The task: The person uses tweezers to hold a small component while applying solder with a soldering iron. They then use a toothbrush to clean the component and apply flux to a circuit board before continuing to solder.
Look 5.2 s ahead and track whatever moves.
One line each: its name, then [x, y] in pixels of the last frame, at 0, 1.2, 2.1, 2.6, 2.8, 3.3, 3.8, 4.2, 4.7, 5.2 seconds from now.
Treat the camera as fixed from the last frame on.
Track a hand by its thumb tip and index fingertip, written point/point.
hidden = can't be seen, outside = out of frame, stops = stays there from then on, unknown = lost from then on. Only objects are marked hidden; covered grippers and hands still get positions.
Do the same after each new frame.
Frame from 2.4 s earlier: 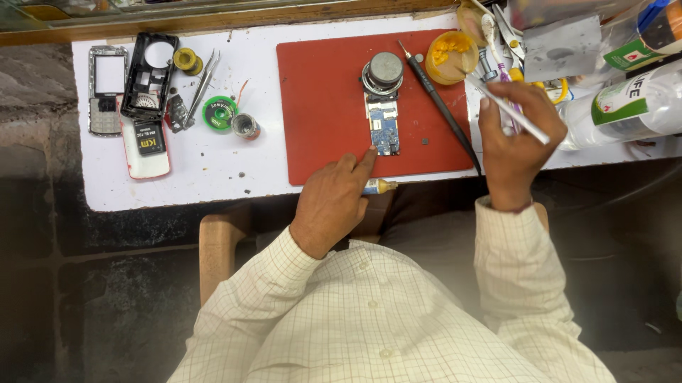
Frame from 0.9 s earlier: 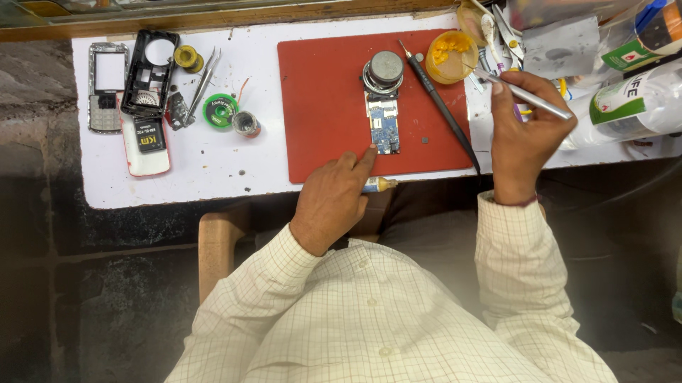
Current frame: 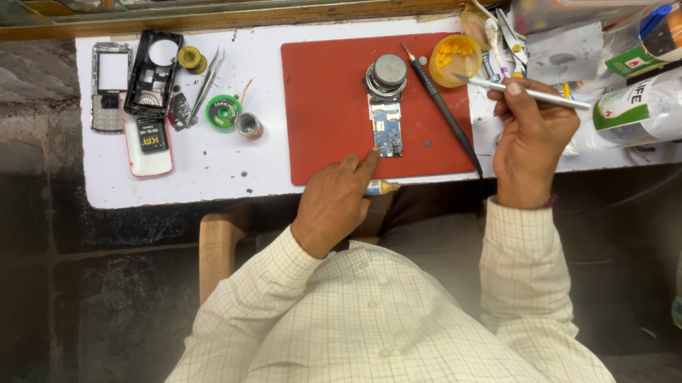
silver precision knife: [522, 91] [432, 169] [434, 170] [434, 173] [434, 176] [433, 179] [437, 168] [436, 169] [434, 173] [434, 174]
right hand: [510, 86]/[515, 81] [420, 165]/[425, 156] [421, 165]/[427, 156] [423, 167]/[427, 160] [424, 169]/[424, 167] [425, 173]/[422, 170] [425, 164]/[431, 155] [424, 165]/[429, 156] [427, 171]/[424, 169] [427, 172]/[425, 168]

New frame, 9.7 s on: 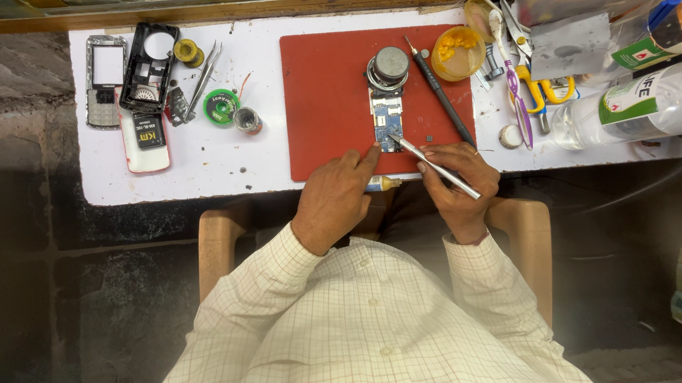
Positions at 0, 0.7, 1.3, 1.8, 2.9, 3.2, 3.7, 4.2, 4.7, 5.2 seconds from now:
silver precision knife: [434, 166] [433, 166] [437, 166] [436, 167] [496, 185] [499, 193] [508, 201] [527, 101] [503, 64] [534, 75]
blue-handled soldering iron: [383, 183] [382, 184] [382, 184] [382, 184] [380, 181] [378, 179] [373, 182] [366, 179] stops
left hand: [357, 191]/[372, 144] [357, 191]/[372, 146] [360, 192]/[372, 145] [357, 192]/[372, 145] [356, 190]/[373, 143] [357, 190]/[374, 142] [360, 196]/[371, 146] [354, 187]/[359, 144] stops
right hand: [422, 163]/[429, 155] [421, 163]/[427, 154] [423, 162]/[430, 154] [423, 162]/[430, 155] [482, 173]/[497, 172] [485, 183]/[497, 182] [492, 190]/[498, 182] [503, 95]/[510, 88] [484, 65]/[487, 56] [521, 67]/[521, 62]

